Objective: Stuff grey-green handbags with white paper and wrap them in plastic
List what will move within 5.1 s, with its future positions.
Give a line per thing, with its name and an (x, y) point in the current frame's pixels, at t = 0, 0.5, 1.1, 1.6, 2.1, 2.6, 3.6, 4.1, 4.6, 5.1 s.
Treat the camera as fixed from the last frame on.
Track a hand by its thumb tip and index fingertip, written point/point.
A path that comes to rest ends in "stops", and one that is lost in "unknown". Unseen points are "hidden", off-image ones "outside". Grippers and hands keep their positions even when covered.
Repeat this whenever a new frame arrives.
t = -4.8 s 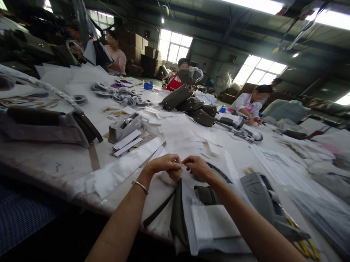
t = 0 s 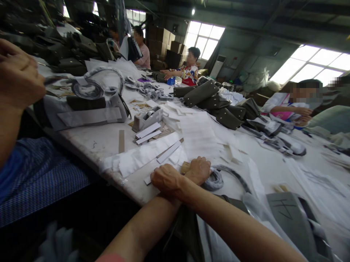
grey-green handbag with white wrapping: (219, 229) (216, 228) (224, 233) (223, 231) (225, 231) (225, 230) (230, 233) (226, 232) (224, 229) (229, 231)
cardboard strip: hidden (155, 165) (239, 164) (243, 179) (232, 182) (221, 177) (219, 177) (217, 162) (220, 169) (217, 174)
left hand: (211, 172)/(207, 168) (211, 171)/(208, 168) (208, 170)/(208, 166) (206, 165)/(206, 163) (207, 166)/(208, 163) (212, 166)/(212, 163) (219, 163)/(211, 166) (213, 161)/(213, 165) (221, 173)/(218, 174) (221, 182)/(217, 178)

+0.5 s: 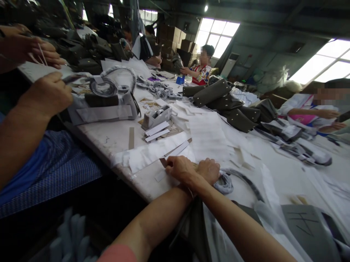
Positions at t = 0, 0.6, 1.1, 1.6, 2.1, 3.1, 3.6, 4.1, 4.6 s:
grey-green handbag with white wrapping: (224, 233) (233, 240) (231, 237) (234, 238) (235, 237) (241, 241) (236, 239) (234, 236) (239, 239)
coiled strap in plastic: (223, 183) (220, 182) (220, 177) (222, 177) (224, 180) (225, 181) (225, 183) (230, 181) (229, 183)
cardboard strip: (164, 162) (255, 169) (259, 186) (245, 187) (233, 181) (230, 180) (229, 165) (232, 173) (228, 178)
left hand: (221, 174)/(217, 171) (218, 172)/(217, 168) (216, 168)/(216, 165) (217, 168)/(218, 165) (223, 168)/(223, 165) (231, 166)/(222, 168) (224, 164)/(223, 168) (232, 177)/(229, 178) (233, 186)/(228, 182)
right hand: (170, 168)/(167, 166) (238, 159)/(237, 154) (250, 179)/(248, 175) (238, 181)/(236, 183) (232, 176)/(227, 172) (233, 176)/(225, 169) (232, 176)/(227, 178) (234, 180)/(235, 180) (235, 182)/(231, 179)

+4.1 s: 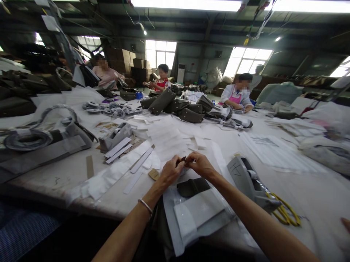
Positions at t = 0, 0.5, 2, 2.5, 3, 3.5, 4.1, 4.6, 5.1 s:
left hand: (183, 162)/(183, 164) (185, 169)/(182, 167) (182, 165)/(182, 162) (181, 161)/(179, 159) (180, 161)/(179, 158) (179, 161)/(178, 159) (179, 162)/(178, 158) (178, 160)/(177, 158) (176, 156)/(177, 159)
right hand: (186, 164)/(186, 163) (186, 165)/(183, 164) (185, 174)/(178, 162) (272, 186)/(268, 186) (276, 194)/(274, 196) (287, 220)/(291, 226) (178, 161)/(183, 167) (180, 162)/(188, 171) (180, 162)/(179, 159)

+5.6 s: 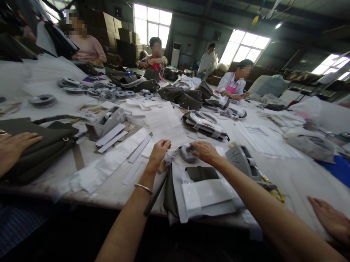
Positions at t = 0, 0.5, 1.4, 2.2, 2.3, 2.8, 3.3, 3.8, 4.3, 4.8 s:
grey-green handbag with white wrapping: (200, 189) (201, 190) (199, 186) (195, 183) (195, 182) (192, 183) (196, 184) (197, 183) (198, 178) (196, 174)
left hand: (171, 142)/(171, 143) (178, 154)/(179, 151) (222, 225)/(217, 186) (220, 213)/(217, 192) (219, 213)/(217, 194) (214, 213)/(216, 188) (216, 219)/(215, 188) (174, 183)/(170, 168) (173, 188)/(168, 172) (168, 178)/(162, 168)
right hand: (193, 152)/(191, 143) (210, 171)/(205, 157) (228, 218)/(216, 173) (222, 208)/(217, 178) (222, 207)/(218, 179) (228, 211)/(222, 179) (267, 212)/(255, 205) (253, 215)/(231, 208) (230, 183)/(221, 184) (215, 174)/(212, 174)

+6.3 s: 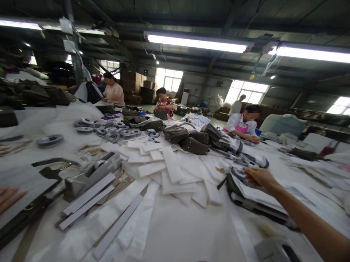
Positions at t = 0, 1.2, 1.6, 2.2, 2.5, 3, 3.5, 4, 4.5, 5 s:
grey-green handbag with white wrapping: (260, 200) (253, 190) stops
grey-green handbag with metal studs: (178, 134) (175, 129) (199, 142) outside outside outside outside outside stops
right hand: (241, 166)/(246, 171) (183, 129)/(184, 129) (217, 149)/(215, 147) outside outside outside/(142, 249) outside/(148, 243) outside/(148, 243) outside/(148, 243) outside/(149, 243)

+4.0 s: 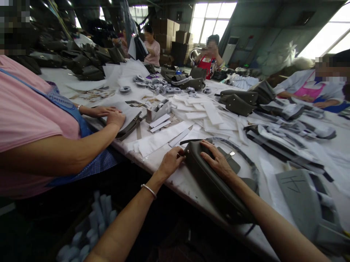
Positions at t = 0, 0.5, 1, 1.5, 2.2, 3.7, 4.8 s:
left hand: (184, 157)/(185, 155) (186, 157)/(183, 157) (182, 158)/(182, 160) (188, 150)/(188, 149) (188, 150)/(190, 151) (189, 150)/(187, 151) (186, 153)/(184, 155)

